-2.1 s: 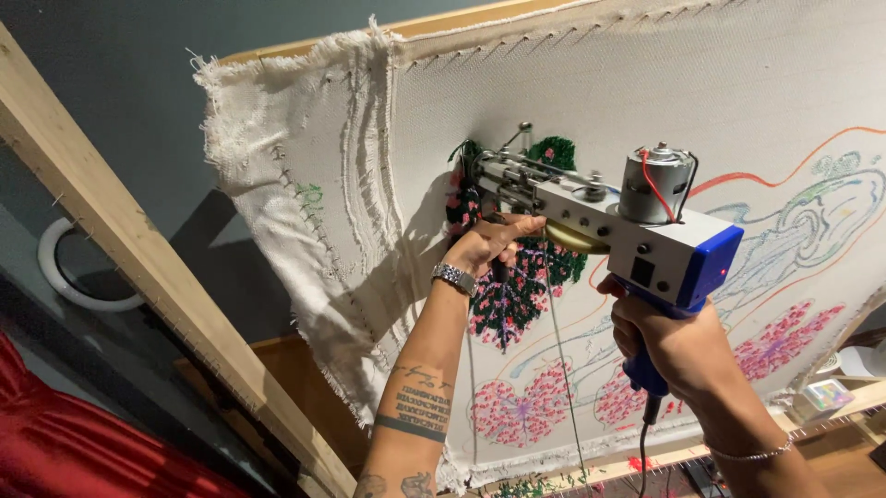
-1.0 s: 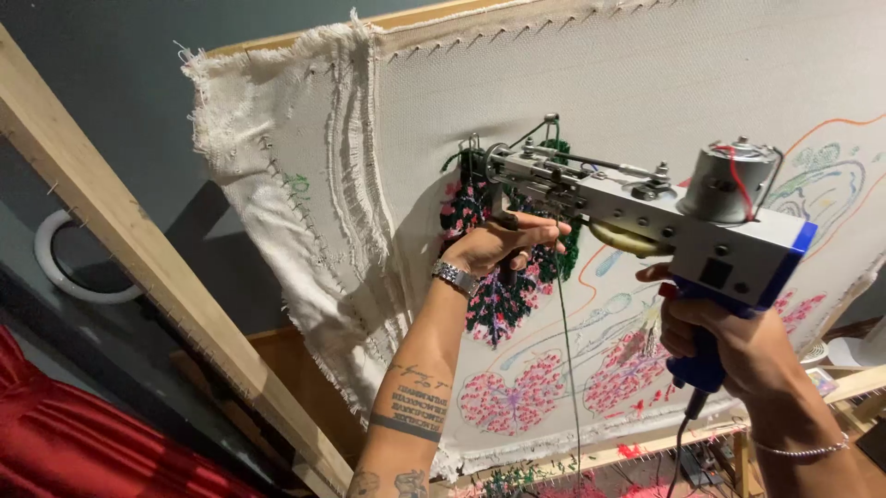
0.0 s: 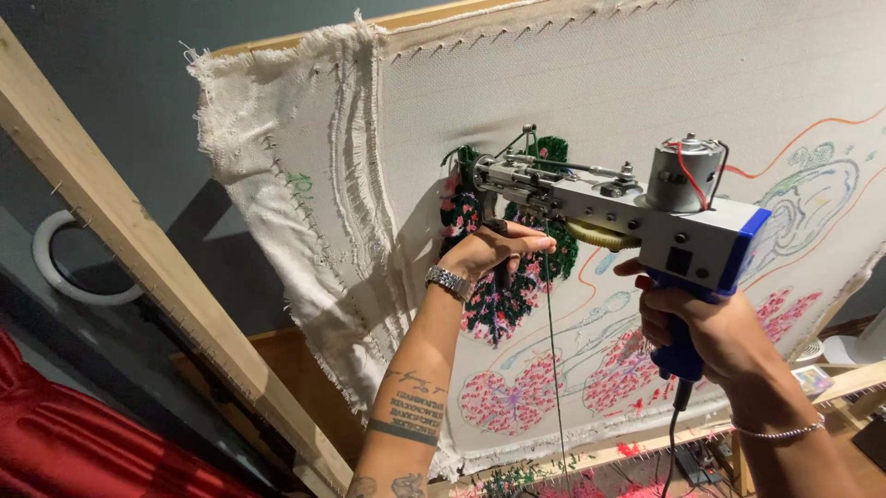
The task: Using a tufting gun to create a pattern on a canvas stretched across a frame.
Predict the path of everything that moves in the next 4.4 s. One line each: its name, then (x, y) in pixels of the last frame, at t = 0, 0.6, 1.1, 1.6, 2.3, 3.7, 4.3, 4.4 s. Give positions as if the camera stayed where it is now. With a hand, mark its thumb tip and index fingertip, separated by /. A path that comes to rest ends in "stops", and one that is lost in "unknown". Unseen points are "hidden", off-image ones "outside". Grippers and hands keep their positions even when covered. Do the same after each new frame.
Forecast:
blue and silver tufting gun: (642, 219) (594, 219) (607, 215) (656, 218) (666, 229) (615, 213) (683, 233) (705, 241)
left hand: (547, 241)/(554, 243) (523, 214)/(520, 213) (519, 206)/(519, 202) (545, 225)/(559, 226) (556, 257)/(564, 257) (526, 206)/(534, 208) (557, 236)/(571, 237) (568, 237)/(580, 240)
right hand: (643, 302)/(624, 274) (591, 279)/(583, 273) (598, 269)/(592, 266) (660, 300)/(643, 268) (675, 312)/(649, 276) (606, 277)/(600, 269) (685, 312)/(661, 281) (703, 324)/(669, 288)

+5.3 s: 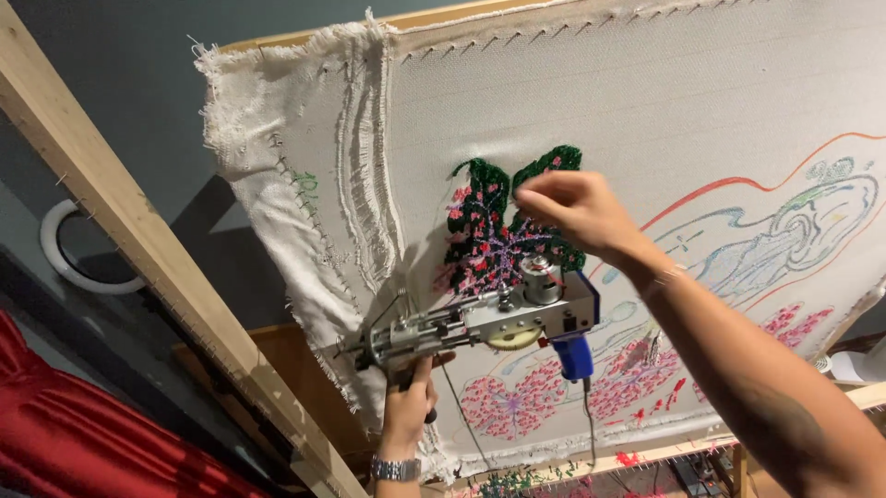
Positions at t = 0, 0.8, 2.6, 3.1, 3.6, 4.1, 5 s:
blue and silver tufting gun: (509, 320) (498, 352) hidden hidden (495, 382) (503, 392) (546, 368)
left hand: (426, 355)/(438, 371) (421, 390)/(427, 400) unknown
right hand: (525, 198)/(519, 199) (474, 180)/(478, 173) (471, 164)/(480, 167) (482, 176)/(492, 174) (494, 183)/(504, 185) (478, 180)/(480, 163) (643, 428)/(611, 386)

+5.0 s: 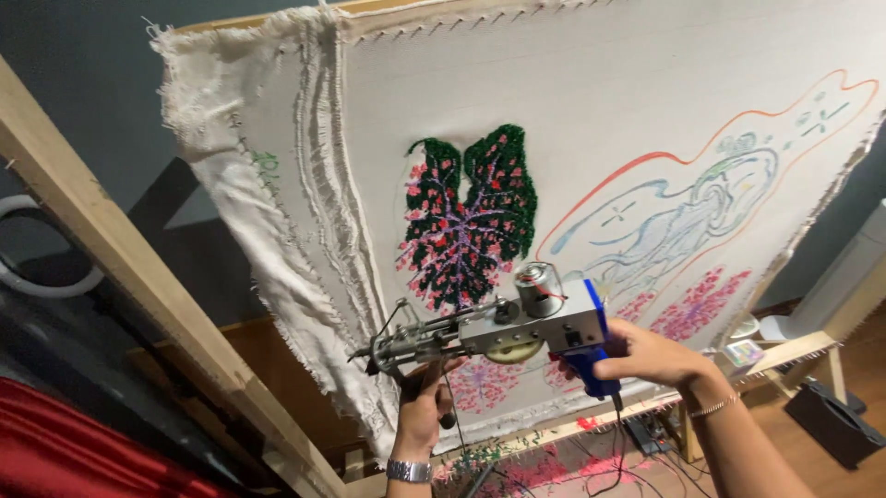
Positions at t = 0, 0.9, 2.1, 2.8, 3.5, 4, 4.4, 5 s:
blue and silver tufting gun: (508, 329) (618, 341) (638, 328) (606, 215) (584, 212) (537, 206) (540, 206) (552, 199)
left hand: (436, 362)/(459, 360) (522, 345)/(531, 348) (538, 329)/(537, 316) (514, 225)/(512, 219) (502, 225)/(501, 218) (483, 212)/(487, 211) (480, 210)/(485, 203) (480, 203)/(488, 201)
right hand: (594, 368)/(566, 339) (635, 382)/(637, 386) (658, 393)/(646, 375) (601, 278)/(595, 268) (579, 267)/(571, 258) (534, 260)/(532, 253) (535, 259)/(535, 258) (543, 251)/(543, 248)

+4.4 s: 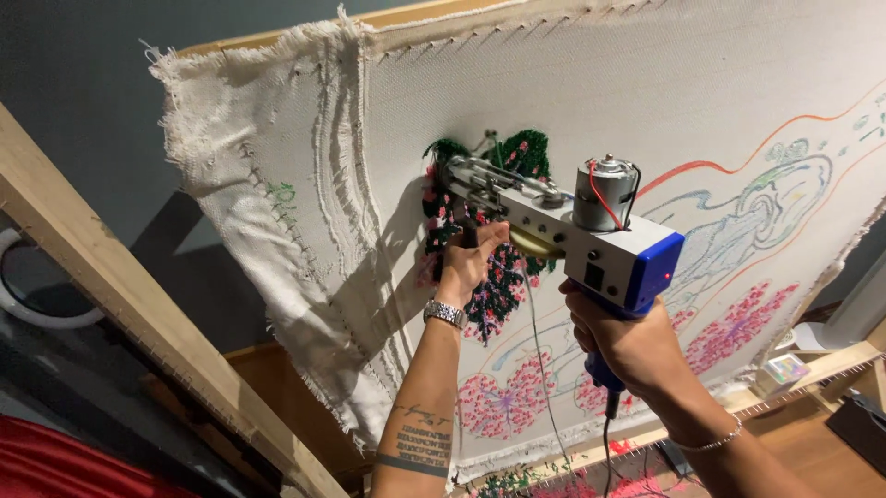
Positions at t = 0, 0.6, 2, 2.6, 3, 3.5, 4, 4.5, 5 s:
blue and silver tufting gun: (569, 234) (585, 228) (656, 246) (597, 238) (593, 228) (600, 227) (666, 238) (695, 254) (646, 241)
left hand: (499, 235)/(505, 226) (500, 228)/(508, 225) (547, 278)/(550, 277) (528, 241)/(531, 241) (519, 231)/(521, 227) (514, 234)/(517, 222) (548, 254)/(552, 244) (567, 279)/(566, 279) (544, 272)/(545, 271)
right hand: (570, 301)/(569, 299) (581, 295)/(579, 289) (669, 320)/(649, 304) (610, 301)/(603, 298) (596, 297)/(593, 291) (599, 292)/(594, 286) (668, 315)/(652, 291) (699, 335)/(680, 305) (656, 316)/(639, 294)

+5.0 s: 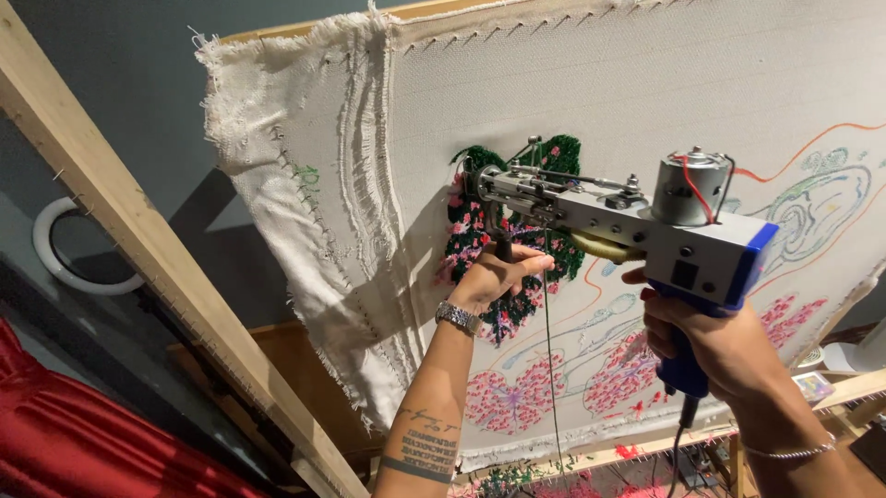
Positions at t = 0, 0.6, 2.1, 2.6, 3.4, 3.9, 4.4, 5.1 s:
blue and silver tufting gun: (644, 234) (591, 215) (664, 224) (717, 239) (730, 269) (710, 277) (669, 262) (637, 249)
left hand: (548, 261)/(549, 261) (527, 226)/(527, 222) (540, 234)/(553, 225) (566, 250)/(572, 248) (460, 174)/(456, 166) (448, 193)/(449, 202) (554, 264)/(560, 255) (547, 247)/(550, 246)
right hand: (644, 300)/(631, 281) (586, 277)/(585, 274) (655, 285)/(643, 267) (708, 318)/(684, 285) (731, 354)/(702, 322) (718, 357)/(688, 330) (674, 339)/(653, 316) (633, 319)/(622, 300)

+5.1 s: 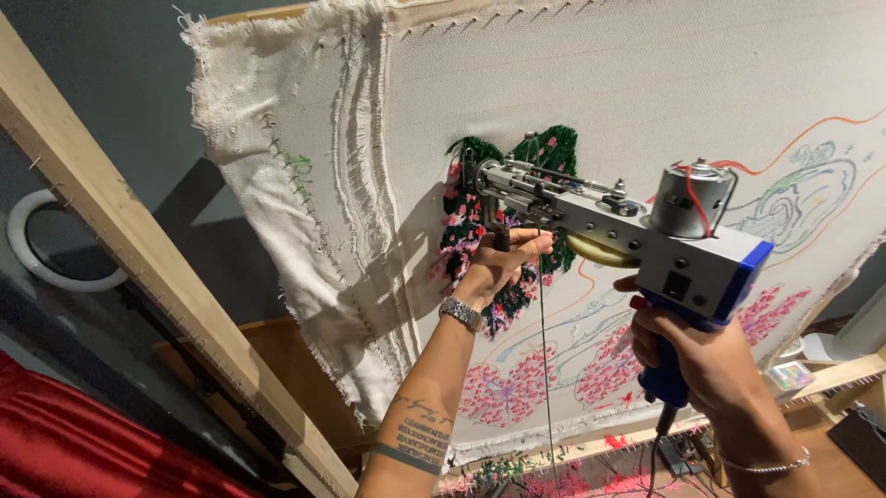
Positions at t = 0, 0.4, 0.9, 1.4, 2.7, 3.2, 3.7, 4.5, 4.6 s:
blue and silver tufting gun: (640, 239) (570, 245) (563, 227) (568, 221) (676, 224) (732, 266) (686, 261) (706, 282) (703, 285)
left hand: (546, 238)/(547, 237) (515, 228)/(516, 219) (502, 214)/(498, 221) (493, 208)/(501, 202) (554, 230)/(561, 226) (579, 261)/(582, 262) (553, 263)/(557, 263) (470, 156)/(456, 131) (465, 149)/(450, 118)
right hand: (637, 312)/(625, 292) (584, 310)/(588, 290) (564, 289)/(560, 279) (561, 275)/(558, 270) (673, 298)/(658, 264) (730, 340)/(702, 312) (693, 340)/(661, 317) (703, 356)/(678, 324) (697, 361)/(675, 327)

